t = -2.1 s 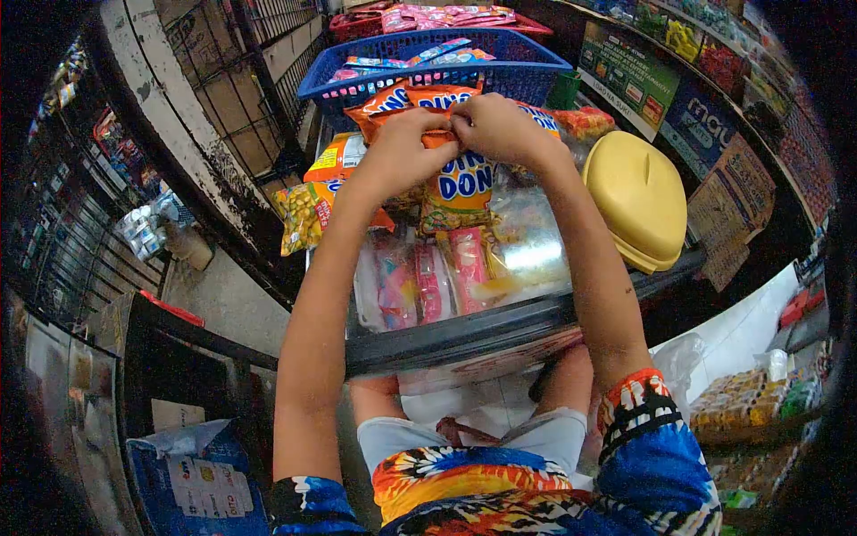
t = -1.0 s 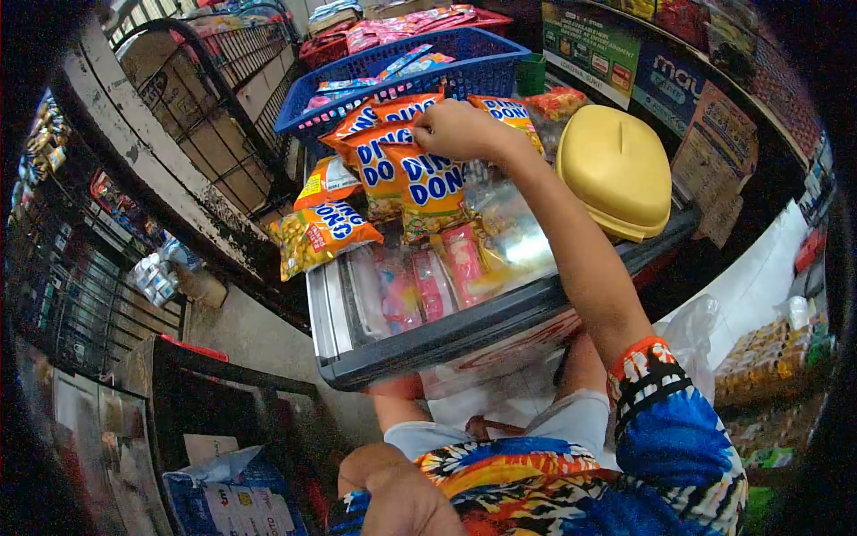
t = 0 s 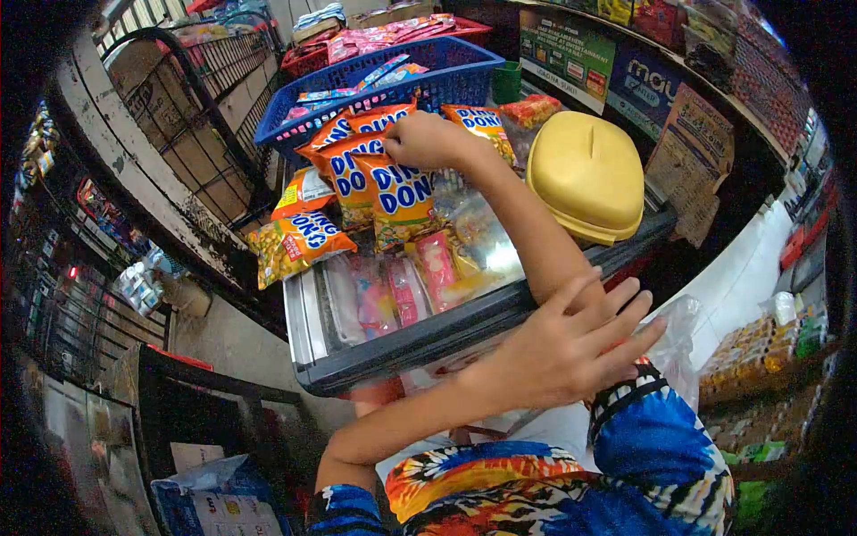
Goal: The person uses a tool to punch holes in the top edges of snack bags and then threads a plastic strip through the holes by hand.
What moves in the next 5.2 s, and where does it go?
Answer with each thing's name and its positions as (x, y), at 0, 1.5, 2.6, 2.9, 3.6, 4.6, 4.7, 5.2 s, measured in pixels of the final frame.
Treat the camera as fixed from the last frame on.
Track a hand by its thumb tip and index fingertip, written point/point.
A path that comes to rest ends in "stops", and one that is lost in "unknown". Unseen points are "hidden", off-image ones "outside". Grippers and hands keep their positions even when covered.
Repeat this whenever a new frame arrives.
orange Ding Dong snack bag: (400, 200) (415, 191) (421, 190) (421, 192) (421, 205) stops
metal hole punch: hidden (438, 109) (443, 118) (444, 118) (422, 125) (426, 117) (426, 118) (433, 120)
thin plastic strip: hidden hidden (393, 142) (393, 143) hidden (373, 153) (371, 152) (379, 152)
left hand: (622, 369)/(649, 326) (390, 141)/(385, 145) (407, 143)/(409, 139) (406, 145)/(408, 140) (420, 161)/(403, 149) (397, 148)/(391, 150) (395, 146)/(392, 151) (402, 147)/(398, 150)
right hand: (389, 143)/(400, 149) (518, 42)/(456, 27) (503, 53)/(454, 45) (504, 51)/(458, 45) (463, 42)/(419, 58) (488, 36)/(434, 47) (490, 34)/(437, 46) (495, 49)/(447, 47)

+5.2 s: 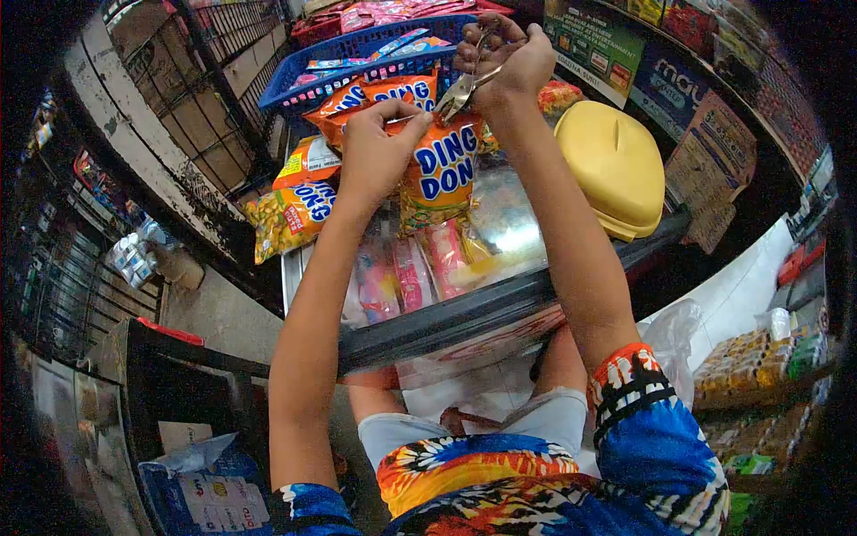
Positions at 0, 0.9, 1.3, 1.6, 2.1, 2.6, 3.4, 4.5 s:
orange Ding Dong snack bag: (439, 174) (447, 179) (450, 183) (456, 181) (437, 174) stops
metal hole punch: (459, 92) (463, 93) (445, 105) (440, 110) (463, 84) (457, 88) stops
thin plastic strip: (399, 121) (409, 124) (402, 123) (397, 122) (388, 122) (381, 122) (389, 121) (391, 120)
left hand: (426, 116)/(420, 120) (437, 122)/(428, 123) (439, 133)/(429, 116) (435, 133)/(429, 107) (415, 120)/(409, 116) (410, 118)/(407, 121) (419, 116)/(415, 122) (420, 117)/(415, 122)
right hand: (532, 27)/(483, 18) (540, 24)/(495, 24) (503, 7)/(452, 26) (502, 11)/(447, 36) (544, 14)/(483, 12) (528, 17)/(479, 14) (521, 32)/(481, 22) (521, 30)/(488, 24)

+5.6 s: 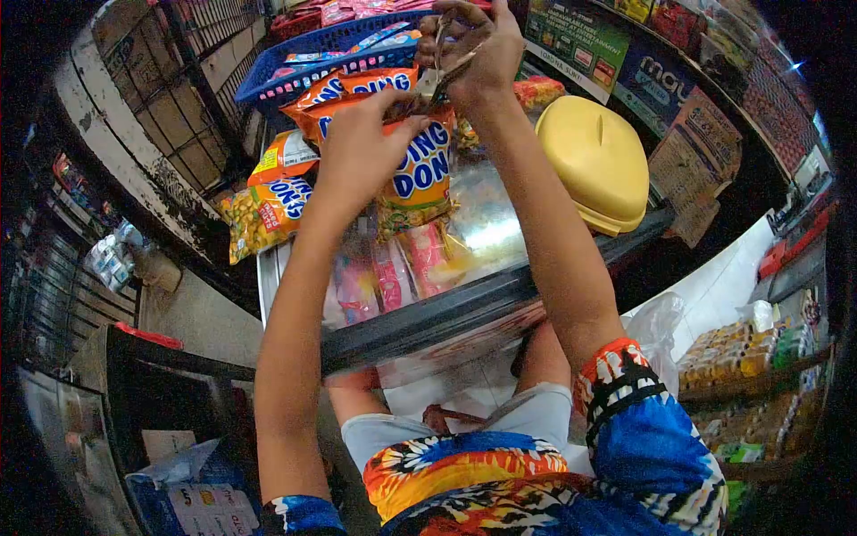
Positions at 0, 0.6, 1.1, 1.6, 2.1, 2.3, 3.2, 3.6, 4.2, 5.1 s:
orange Ding Dong snack bag: (416, 174) (403, 166) (402, 166) (403, 167) (402, 169) (404, 168) (392, 170) stops
metal hole punch: (433, 79) (434, 77) (435, 76) (425, 77) (419, 80) (427, 76) (419, 75) (419, 74) (420, 75) (401, 90)
left hand: (418, 118)/(408, 98) (375, 103)/(373, 109) (373, 102)/(371, 106) (377, 112)/(370, 99) (377, 119)/(365, 106) (375, 112)/(364, 103) (360, 122)/(365, 120) (365, 117)/(369, 117) (359, 107)/(375, 110) (364, 108)/(373, 103)
right hand: outside/(450, 3) (425, 100)/(417, 95) (409, 105)/(407, 100) (396, 110)/(400, 103) (392, 114)/(393, 104) (399, 113)/(403, 107) (388, 109)/(392, 99) (389, 106)/(395, 99) (394, 106)/(401, 97) (392, 104)/(398, 92)

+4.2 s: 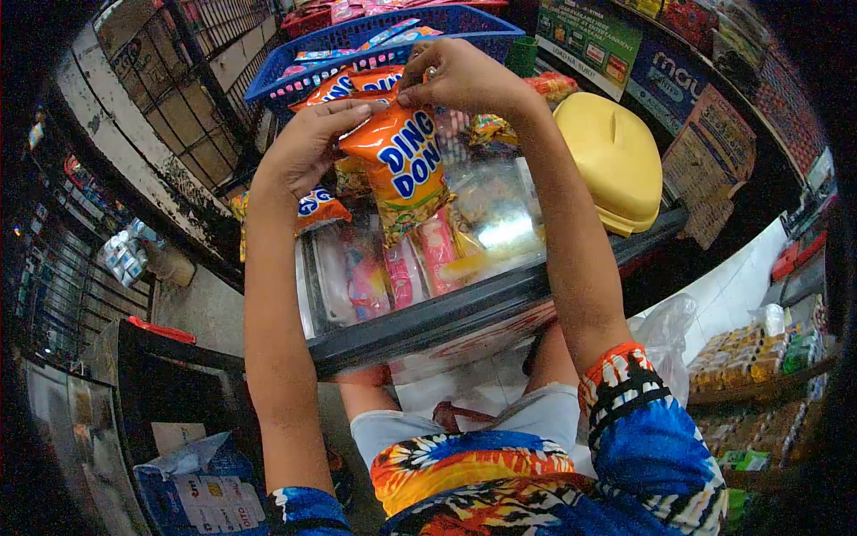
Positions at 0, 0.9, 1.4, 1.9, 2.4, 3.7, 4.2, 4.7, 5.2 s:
orange Ding Dong snack bag: (404, 167) (403, 166) (403, 165) (409, 182) (422, 213) stops
metal hole punch: (428, 72) (410, 88) (409, 88) hidden hidden hidden hidden hidden hidden
left hand: (367, 106)/(384, 108) (372, 107)/(382, 101) (372, 106)/(378, 94) (381, 122)/(375, 111) (387, 155)/(382, 150) stops
right hand: (403, 104)/(410, 95) (401, 102)/(407, 90) (400, 101)/(406, 91) (398, 126)/(403, 118) (406, 158)/(410, 147) stops

